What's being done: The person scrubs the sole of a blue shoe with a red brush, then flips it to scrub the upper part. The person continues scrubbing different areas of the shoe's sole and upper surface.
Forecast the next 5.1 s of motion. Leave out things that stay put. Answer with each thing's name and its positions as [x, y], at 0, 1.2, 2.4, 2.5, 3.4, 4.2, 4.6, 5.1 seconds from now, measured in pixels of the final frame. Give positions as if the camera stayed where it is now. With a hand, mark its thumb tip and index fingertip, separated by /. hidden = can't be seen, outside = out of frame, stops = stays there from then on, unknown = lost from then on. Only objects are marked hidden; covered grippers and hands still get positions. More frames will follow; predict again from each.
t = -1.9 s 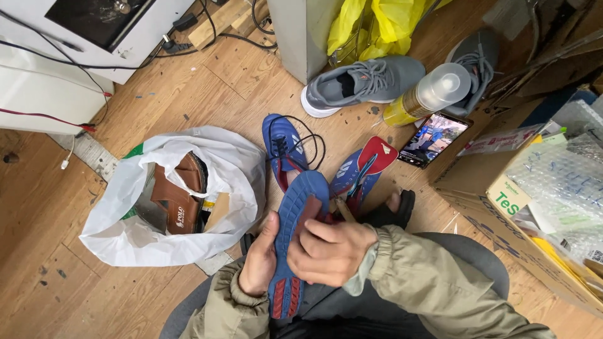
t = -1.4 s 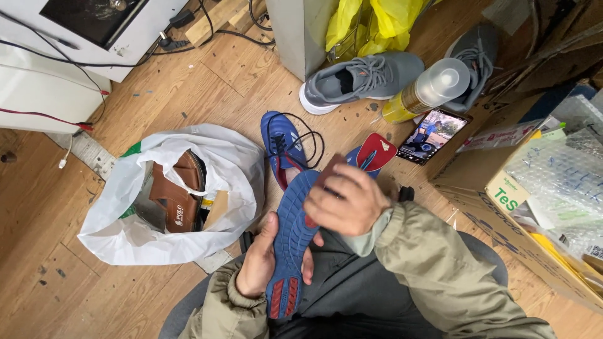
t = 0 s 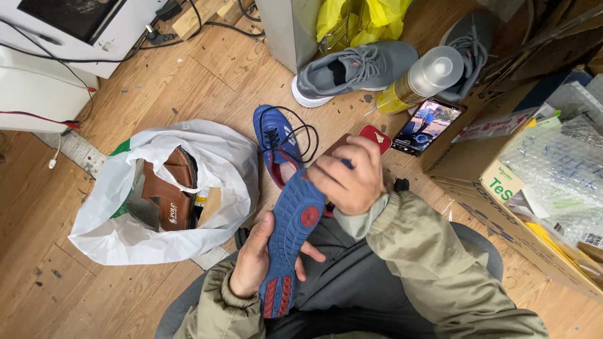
blue shoe sole with red patches: [288, 240] [284, 241] [281, 236] [277, 237] [272, 232] stops
reddish-brown sandpaper piece: [333, 152] [308, 187] [312, 184] [304, 198] [301, 199] [315, 172] [318, 171] [305, 185]
left hand: [267, 215]/[314, 221] [272, 214]/[303, 203] [266, 212]/[303, 220] [264, 212]/[299, 220] [251, 212]/[289, 223] [248, 213]/[294, 224] [247, 214]/[292, 227] [249, 215]/[285, 225]
right hand: [298, 184]/[307, 181] [285, 231]/[288, 219] [292, 217]/[291, 209] [292, 244]/[284, 226] [281, 228]/[286, 227] [286, 208]/[290, 210] [290, 208]/[292, 204] [284, 223]/[286, 219]

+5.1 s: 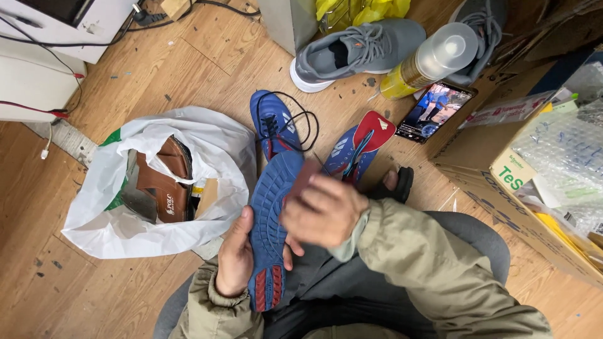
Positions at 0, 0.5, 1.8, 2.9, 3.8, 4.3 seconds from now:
blue shoe sole with red patches: [270, 229] [269, 227] [272, 236] [281, 240] [286, 236] [287, 235]
reddish-brown sandpaper piece: [303, 180] [306, 182] [301, 189] [317, 162] [298, 189] [303, 185]
left hand: [245, 211]/[284, 221] [245, 209]/[288, 218] [258, 210]/[301, 216] [277, 248]/[306, 203] [290, 254]/[312, 212] [288, 251]/[299, 191]
right hand: [282, 220]/[284, 216] [287, 218]/[284, 211] [279, 220]/[281, 215] [290, 203]/[296, 191] [283, 235]/[284, 217] [285, 214]/[288, 206]

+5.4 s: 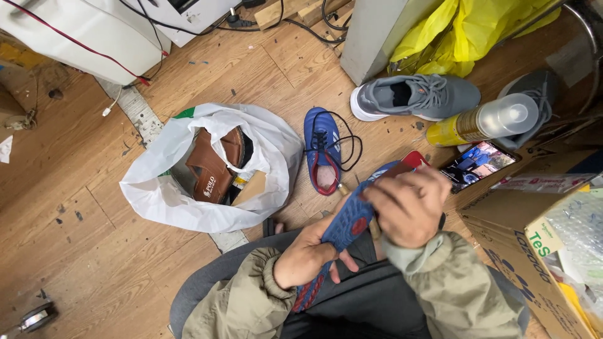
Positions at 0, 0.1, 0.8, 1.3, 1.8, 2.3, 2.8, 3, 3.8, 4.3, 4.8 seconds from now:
blue shoe sole with red patches: [341, 237] [340, 237] [340, 235] [339, 234] [334, 235] [341, 238] [338, 240] [333, 226] [338, 227] [322, 206] [329, 209]
reddish-brown sandpaper piece: [394, 175] [405, 173] [398, 181] [390, 184] [376, 200] [405, 169] [403, 183] [399, 196] [374, 194] [344, 231] [369, 239]
left hand: [335, 253]/[354, 198] [334, 252]/[353, 196] [339, 253]/[356, 196] [338, 248]/[357, 206] [338, 248]/[357, 205] [334, 254]/[359, 205] [329, 252]/[361, 223] [336, 241]/[354, 210] [313, 215]/[353, 206] [307, 209]/[310, 188] [341, 225]/[338, 206]
right hand: [371, 206]/[365, 195] [380, 193]/[376, 188] [366, 201]/[371, 193] [359, 209]/[363, 204] [353, 212]/[357, 210] [392, 181]/[385, 174] [409, 173]/[407, 175] [399, 182]/[398, 185] [373, 191]/[373, 190] [345, 226]/[345, 228] [364, 237]/[370, 242]

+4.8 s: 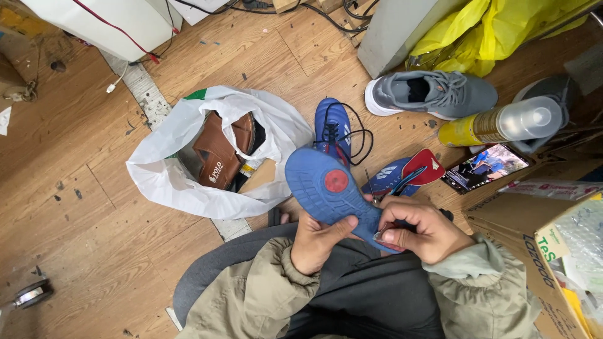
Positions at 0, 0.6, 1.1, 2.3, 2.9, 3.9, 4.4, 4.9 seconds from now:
reddish-brown sandpaper piece: [384, 234] [400, 191] [396, 190] [408, 185] [399, 193] [390, 191] [413, 182] [414, 176]
left hand: [355, 219]/[353, 200] [361, 223]/[362, 226] [362, 225]/[368, 225] [362, 224]/[367, 225] [361, 224]/[366, 222] [356, 224]/[358, 231] [358, 224]/[361, 223] [357, 223]/[361, 223]
right hand: [380, 232]/[385, 238] [384, 196]/[381, 197] [378, 200]/[381, 193] [379, 197]/[381, 198] [360, 211]/[377, 205] [363, 209]/[363, 208] [381, 194]/[379, 193] [372, 200]/[381, 194]

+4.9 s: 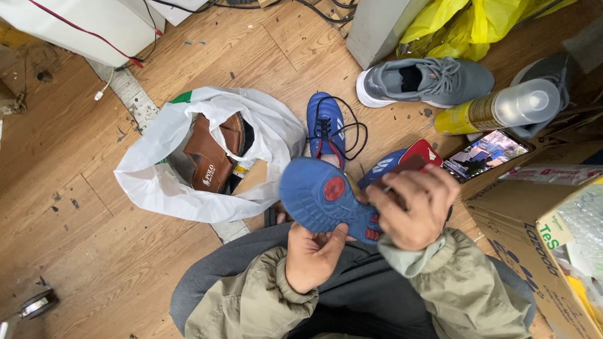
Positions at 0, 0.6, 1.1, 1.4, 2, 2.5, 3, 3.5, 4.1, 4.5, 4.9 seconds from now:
reddish-brown sandpaper piece: [403, 172] [399, 174] [383, 188] [380, 188] [388, 182] [384, 191] [404, 179] [404, 172] [402, 177] [395, 186] [377, 201]
left hand: [347, 224]/[352, 223] [346, 224]/[349, 225] [343, 222]/[345, 218] [345, 223]/[348, 225] [349, 223]/[355, 223] [347, 224]/[352, 227] [347, 224]/[348, 232] [347, 223]/[349, 232] [349, 225]/[344, 235] [348, 225]/[339, 243] [347, 225]/[349, 213]
right hand: [361, 200]/[370, 192] [359, 201]/[367, 197] [357, 207]/[357, 206] [362, 207]/[361, 205] [357, 204]/[361, 202] [351, 207]/[360, 206] [366, 196]/[370, 196] [365, 195]/[367, 194] [374, 194]/[373, 188] [379, 201]/[366, 195] [379, 201]/[364, 194]

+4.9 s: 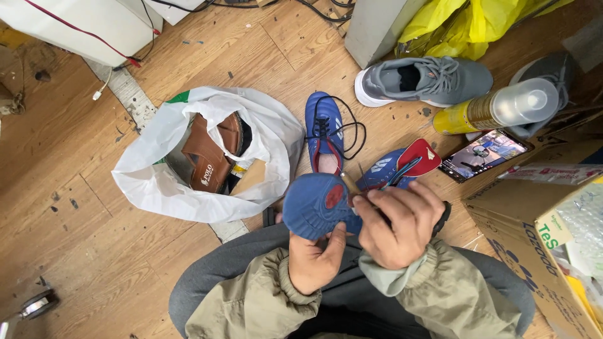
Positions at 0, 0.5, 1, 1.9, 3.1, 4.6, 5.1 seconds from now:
blue shoe sole with red patches: [330, 210] [333, 209] [334, 210] [343, 216] [352, 239] [321, 241] [319, 238]
reddish-brown sandpaper piece: [375, 202] [369, 216] [381, 199] [391, 180] [397, 195] [344, 212] [342, 198]
left hand: [345, 226]/[348, 214] [348, 226]/[345, 242] [348, 228]/[354, 234] [351, 232]/[357, 245] [340, 252]/[357, 213] [332, 206]/[344, 228] [331, 204]/[345, 223]
right hand: [377, 203]/[363, 196] [351, 200]/[351, 209] [366, 211]/[356, 207] [374, 188]/[380, 187] [366, 209]/[372, 215] [315, 239]/[319, 230] [316, 251]/[319, 229]

